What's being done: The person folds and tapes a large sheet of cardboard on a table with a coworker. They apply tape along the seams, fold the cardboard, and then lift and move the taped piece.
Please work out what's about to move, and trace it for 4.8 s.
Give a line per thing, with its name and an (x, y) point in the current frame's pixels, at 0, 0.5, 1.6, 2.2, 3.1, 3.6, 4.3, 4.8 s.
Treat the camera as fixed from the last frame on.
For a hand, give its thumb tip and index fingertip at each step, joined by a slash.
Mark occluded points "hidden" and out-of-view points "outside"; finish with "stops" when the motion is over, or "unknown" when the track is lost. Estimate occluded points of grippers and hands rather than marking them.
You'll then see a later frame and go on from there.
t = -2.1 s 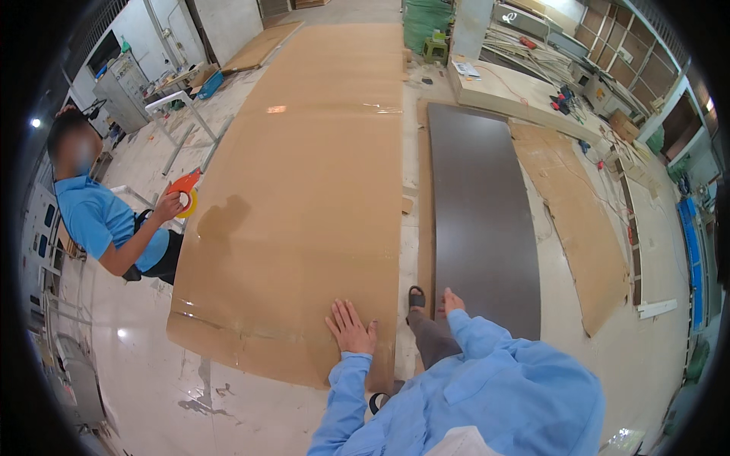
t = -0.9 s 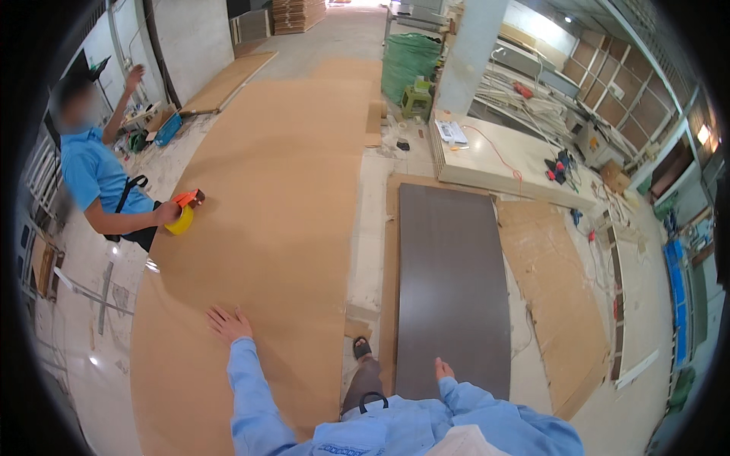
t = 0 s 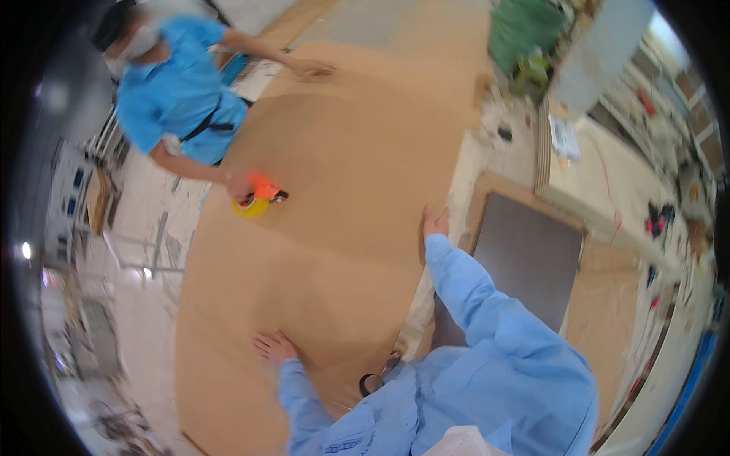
orange tape dispenser with yellow tape roll: (257, 195) (257, 195) (331, 133) (328, 139) (339, 140) (350, 143) (377, 131) (352, 127)
left hand: (278, 330)/(256, 332) (403, 248)/(375, 222) (452, 209)/(428, 187) (447, 216)/(420, 193) (443, 219)/(417, 191) stops
right hand: (427, 209)/(447, 204) (419, 175)/(447, 166) (355, 143)/(354, 145) (364, 143)/(362, 146) (370, 136)/(366, 132) (388, 145)/(387, 147) (426, 147)/(428, 151) (395, 129)/(397, 136)

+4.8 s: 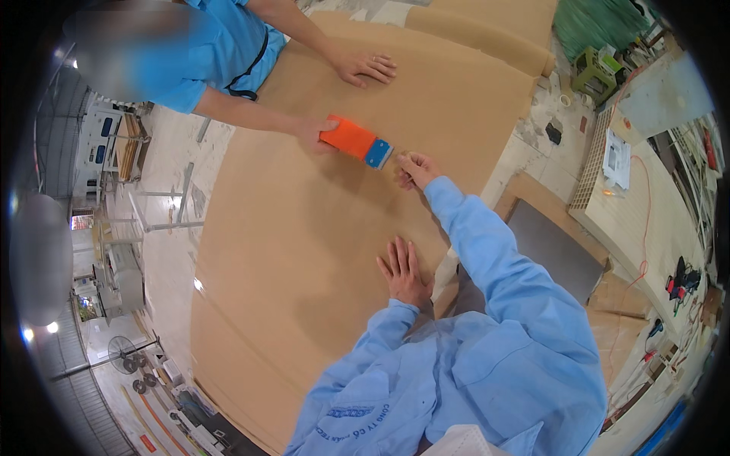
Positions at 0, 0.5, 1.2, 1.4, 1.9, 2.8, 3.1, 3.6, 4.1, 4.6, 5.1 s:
orange tape dispenser with yellow tape roll: (355, 141) (333, 159) (351, 153) (319, 147) (247, 99) (247, 99) (247, 99) hidden hidden hidden hidden
left hand: (431, 277)/(410, 242) (430, 256)/(418, 227) (427, 251)/(405, 211) (433, 254)/(410, 214) (447, 262)/(421, 225) (444, 246)/(428, 206) (445, 248)/(428, 208) (444, 247)/(428, 210) stops
right hand: (400, 161)/(402, 170) (388, 192)/(393, 197) (506, 267)/(508, 268) (470, 244)/(473, 246) (422, 223)/(421, 219) (423, 201)/(423, 195) (459, 197)/(460, 191) (436, 188)/(437, 179) (418, 180)/(419, 170) (398, 172)/(398, 160) (394, 173)/(394, 160)

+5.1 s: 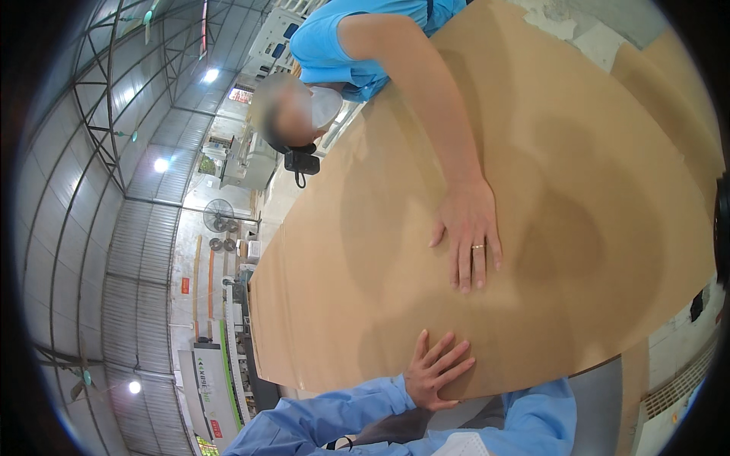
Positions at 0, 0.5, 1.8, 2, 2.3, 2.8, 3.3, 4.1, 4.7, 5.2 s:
orange tape dispenser with yellow tape roll: hidden hidden (528, 370) (527, 333) (529, 368) (494, 272) (498, 187) (352, 159) stops
left hand: (461, 399)/(472, 359) (459, 397)/(469, 355) (486, 385)/(486, 334) (509, 357)/(484, 311) (501, 340)/(475, 308) (499, 336)/(470, 303) (498, 321)/(469, 294) (525, 342)/(510, 306) (613, 334)/(626, 282) (641, 310)/(650, 255)
right hand: (511, 258)/(521, 241) (509, 271)/(521, 252) (385, 442)/(416, 419) (410, 382)/(438, 361) (456, 427)/(482, 393) (451, 368)/(453, 310) (404, 288)/(406, 238) (624, 370)/(642, 359) (636, 279)/(638, 274) (649, 298)/(647, 279)

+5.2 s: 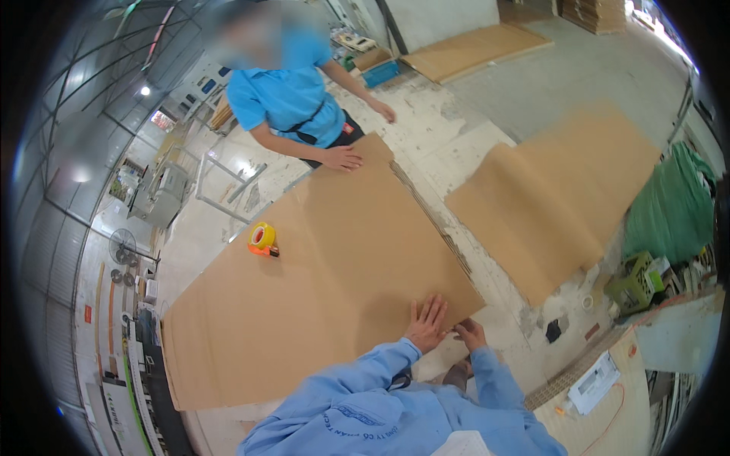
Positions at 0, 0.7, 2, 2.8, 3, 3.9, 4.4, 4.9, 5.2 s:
left hand: (444, 334)/(443, 303) (449, 326)/(452, 297) (463, 313)/(465, 304) (464, 311)/(464, 304) (463, 313)/(464, 306) (477, 309)/(475, 308) (480, 310)/(476, 309) (479, 310)/(477, 309) (480, 307)/(485, 302)
right hand: (456, 327)/(456, 317) (452, 320)/(439, 314) (466, 308)/(457, 302) (455, 314)/(455, 309) (453, 314)/(456, 309) (450, 320)/(446, 317) stops

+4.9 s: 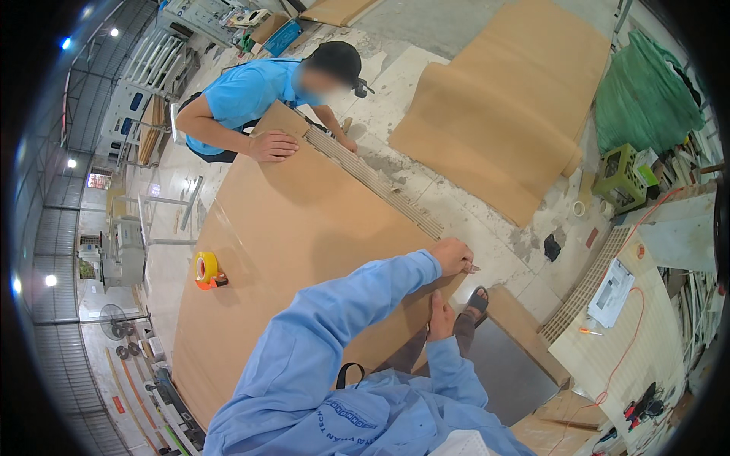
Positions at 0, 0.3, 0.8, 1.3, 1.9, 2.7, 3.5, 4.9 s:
left hand: (470, 269)/(466, 266) (470, 267)/(474, 259) (419, 322)/(425, 293) (427, 320)/(428, 288) (427, 306)/(423, 276) (429, 296)/(428, 275) stops
right hand: (438, 293)/(428, 292) (442, 290)/(429, 291) (444, 288)/(431, 296) (451, 283)/(440, 289) (455, 274)/(446, 276) (461, 268)/(456, 271) stops

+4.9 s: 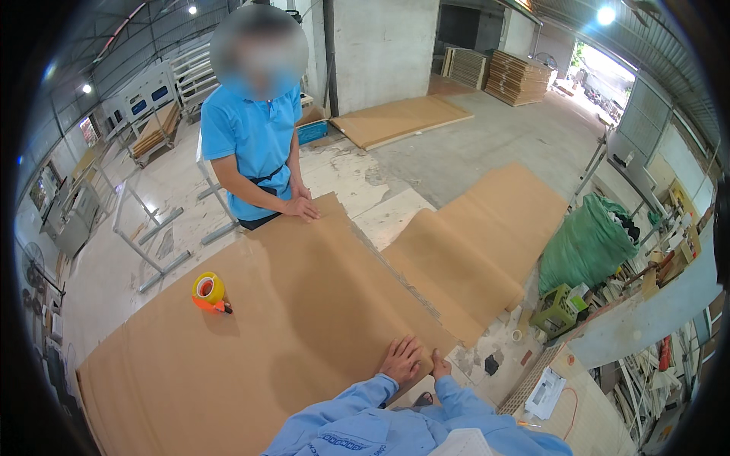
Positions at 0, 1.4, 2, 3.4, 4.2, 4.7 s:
left hand: (418, 364)/(421, 347) (418, 364)/(420, 344) (418, 365)/(420, 344) (419, 365)/(420, 344) (417, 365)/(412, 338) (410, 366)/(403, 342)
right hand: (435, 349)/(427, 357) (433, 350)/(425, 357) (433, 350)/(425, 357) (428, 353)/(429, 347) (424, 356)/(428, 347) (422, 365)/(419, 351)

